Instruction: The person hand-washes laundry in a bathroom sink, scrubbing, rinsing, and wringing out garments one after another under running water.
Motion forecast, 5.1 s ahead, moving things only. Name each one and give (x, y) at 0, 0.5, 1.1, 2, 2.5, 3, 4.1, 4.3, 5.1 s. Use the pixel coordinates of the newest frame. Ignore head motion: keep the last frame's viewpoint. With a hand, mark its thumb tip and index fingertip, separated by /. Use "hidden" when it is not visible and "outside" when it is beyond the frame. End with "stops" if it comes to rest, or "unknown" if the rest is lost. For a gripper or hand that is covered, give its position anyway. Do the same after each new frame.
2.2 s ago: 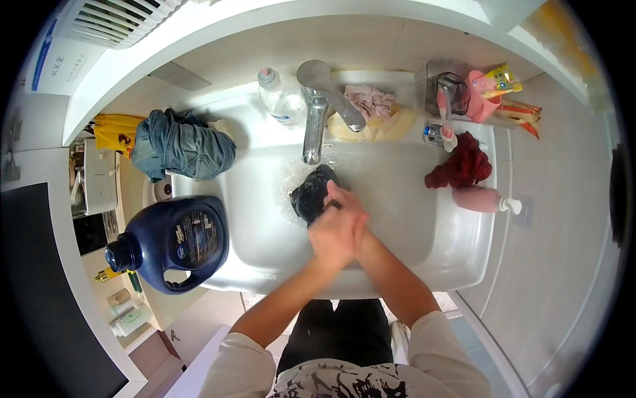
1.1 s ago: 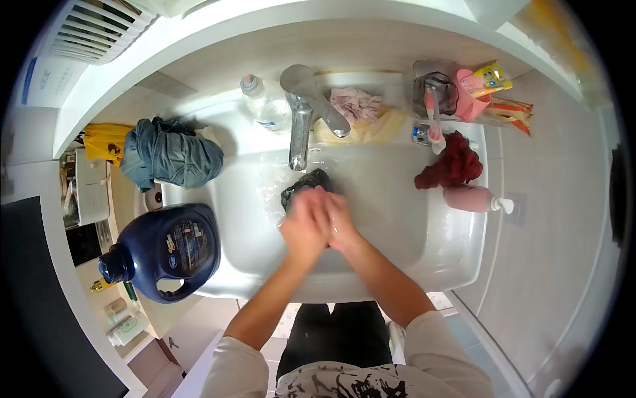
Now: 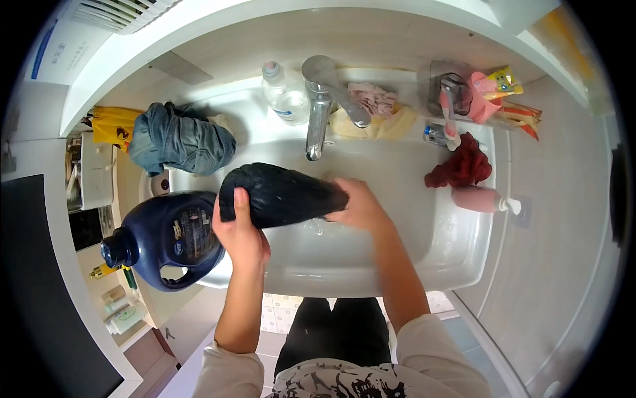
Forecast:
small black garment: (281, 195) (313, 186) (322, 192) (324, 193) (334, 206) (324, 219) (334, 224) (340, 228) (326, 253)
left hand: (239, 189)/(240, 180) (293, 199)/(279, 173) (319, 201)/(312, 172) (306, 213)/(297, 178) (311, 218)/(310, 217) (319, 220)/(334, 223) (321, 246)/(315, 233) (323, 238)/(322, 226) (320, 267)/(334, 280)
right hand: (321, 219)/(325, 190) (330, 193)/(334, 164) (331, 198)/(332, 170) (351, 209)/(349, 182) (355, 206)/(355, 199) (347, 252)/(336, 222) (340, 238)/(327, 220) (339, 245)/(332, 226) (319, 285)/(297, 226)

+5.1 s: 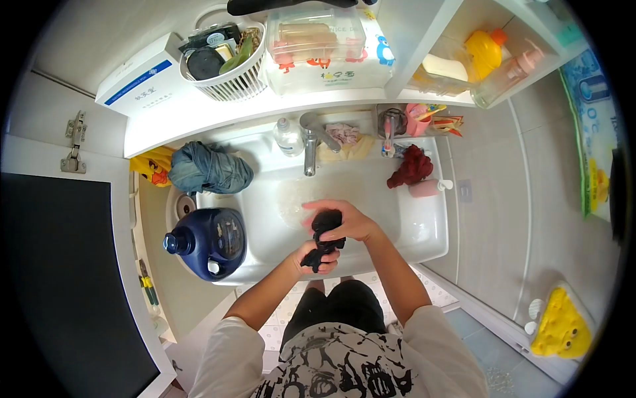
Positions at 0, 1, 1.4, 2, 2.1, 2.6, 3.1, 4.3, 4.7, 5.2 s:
small black garment: (324, 235) (346, 222) (416, 229) (427, 230) stops
small dark red garment: (411, 167) (411, 167) (411, 167) (411, 167) (416, 163) (323, 208) (313, 207) (315, 202) (321, 214) (310, 217)
left hand: (322, 241)/(332, 250) (354, 235)/(346, 218) (399, 250)/(403, 224) (352, 238)/(355, 229) (345, 238)/(348, 229) (317, 235)/(318, 225) (312, 223)/(303, 204) (311, 218)/(308, 199) (297, 200)/(314, 194) (303, 210)/(318, 196)
right hand: (324, 239)/(307, 209) (348, 211)/(357, 201) (416, 225)/(430, 209) (391, 193)/(394, 174) (394, 174)/(396, 159) (331, 220)/(326, 212) (313, 212)/(315, 191) (326, 213)/(317, 194) (327, 209)/(324, 198) (301, 217)/(306, 208)

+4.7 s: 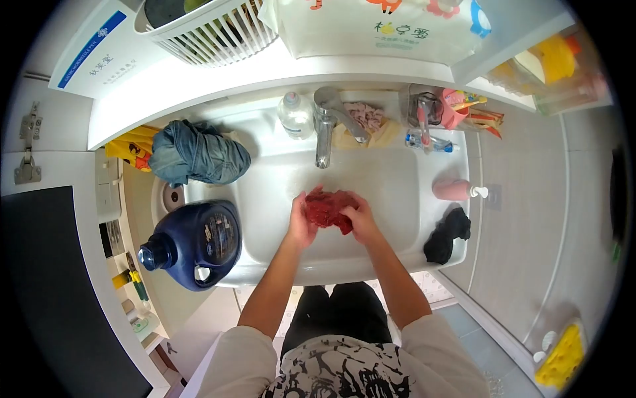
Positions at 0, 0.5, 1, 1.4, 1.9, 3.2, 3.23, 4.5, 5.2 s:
small dark red garment: (330, 209) (319, 216) (333, 225) (342, 231) (377, 236) (441, 164) (441, 164) (436, 164) (436, 164)
left hand: (304, 193)/(323, 186) (310, 208)/(330, 192) (325, 200)/(338, 209) (336, 213)/(333, 215) (375, 210)/(377, 213) (437, 173)/(430, 153) (433, 175)/(427, 153) (298, 259)/(291, 247) (299, 260)/(291, 249)
right hand: (340, 207)/(336, 193) (309, 218)/(315, 207) (332, 195)/(335, 205) (351, 201)/(348, 215) (397, 210)/(398, 199) (395, 254)/(400, 245) (394, 254)/(400, 245) (334, 186)/(331, 182) (331, 183)/(331, 180)

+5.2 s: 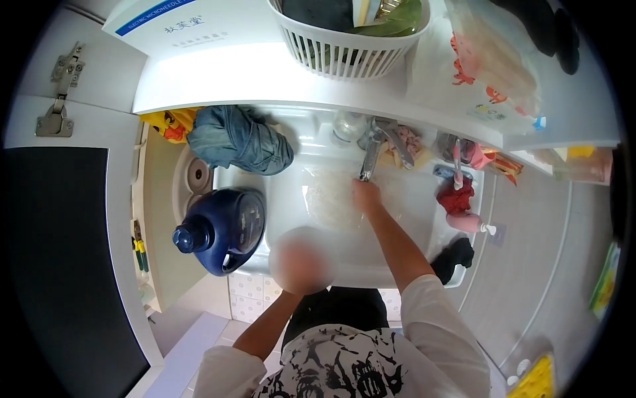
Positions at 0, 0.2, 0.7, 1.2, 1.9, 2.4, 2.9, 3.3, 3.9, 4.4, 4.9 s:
blue-grey garment: (238, 141) (238, 141) (238, 141) (238, 141) (225, 133) (241, 135) (328, 200) (341, 248) (317, 255) (307, 253) (309, 246)
chrome faucet lever: (394, 141) (394, 141) (394, 141) (394, 141) (394, 141) (394, 141) (394, 141) (394, 141) (394, 141) (394, 141) (391, 127)
left hand: (316, 259)/(312, 248) (317, 258)/(313, 247) (317, 259)/(313, 248) (318, 258)/(313, 248) (318, 257)/(312, 248) (318, 257)/(312, 248) (318, 260)/(309, 246) (303, 266)/(321, 259) (296, 260)/(314, 246) (283, 260)/(307, 243) (288, 256)/(308, 233)
right hand: (356, 191)/(356, 189) (355, 192)/(355, 189) (357, 195)/(356, 191) (345, 210)/(346, 201) (238, 163)/(217, 121) (253, 147)/(248, 110) (333, 244)/(356, 212) (362, 279)/(373, 254) (340, 281)/(344, 255) (394, 191)/(408, 165) (390, 147)/(385, 127)

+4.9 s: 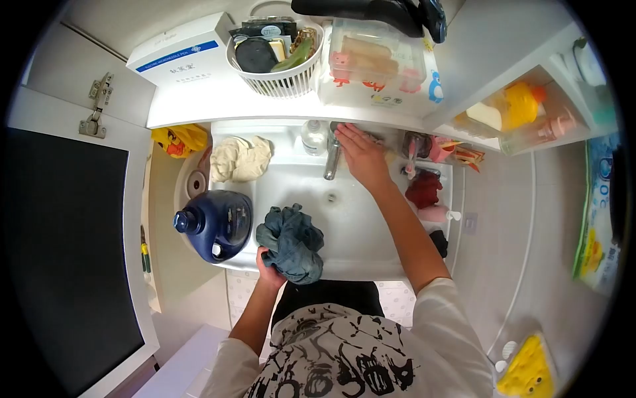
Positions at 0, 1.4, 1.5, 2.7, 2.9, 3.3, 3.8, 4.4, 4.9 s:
blue-grey garment: (290, 243) (297, 233) (293, 232) (322, 217) (322, 215) (333, 218) (330, 214) (334, 211) (340, 210)
left hand: (267, 245)/(285, 227) (276, 227)/(296, 219) (274, 227)/(292, 220) (322, 202)/(322, 203) (330, 202)/(325, 201) (328, 206)/(327, 206) (297, 201)/(309, 198) (302, 191)/(296, 186) (332, 202)/(321, 202)
right hand: (344, 148)/(337, 132) (333, 202)/(320, 202) (325, 197)/(313, 200) (333, 210)/(344, 200) (333, 212)/(348, 205) (342, 231)/(352, 216) (355, 222)/(371, 212) (336, 193)/(333, 190) (343, 188)/(336, 199)

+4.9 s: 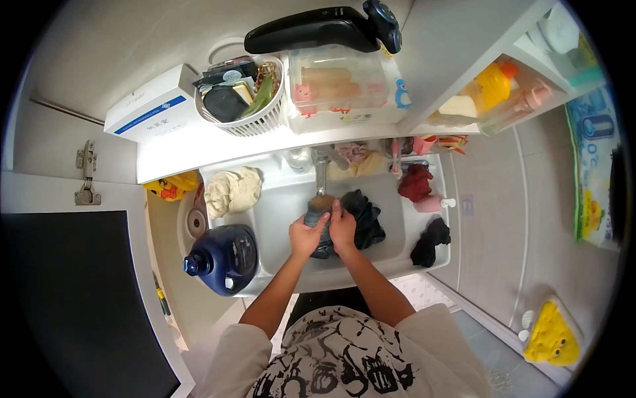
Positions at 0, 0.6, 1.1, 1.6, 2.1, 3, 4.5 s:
blue-grey garment: (338, 220) (342, 226) (327, 220) (304, 229) (317, 226) (332, 223) (319, 222)
left hand: (328, 216)/(318, 218) (321, 225)/(311, 214) (305, 243)/(300, 219) (260, 218)/(264, 201) (281, 210)/(300, 207) (316, 206)/(318, 211) (292, 213)/(283, 197)
right hand: (336, 200)/(332, 211) (312, 238)/(318, 227) (320, 250)/(334, 207) (317, 236)/(318, 211) (334, 244)/(336, 223) (335, 222)/(338, 224) (332, 218)/(330, 211)

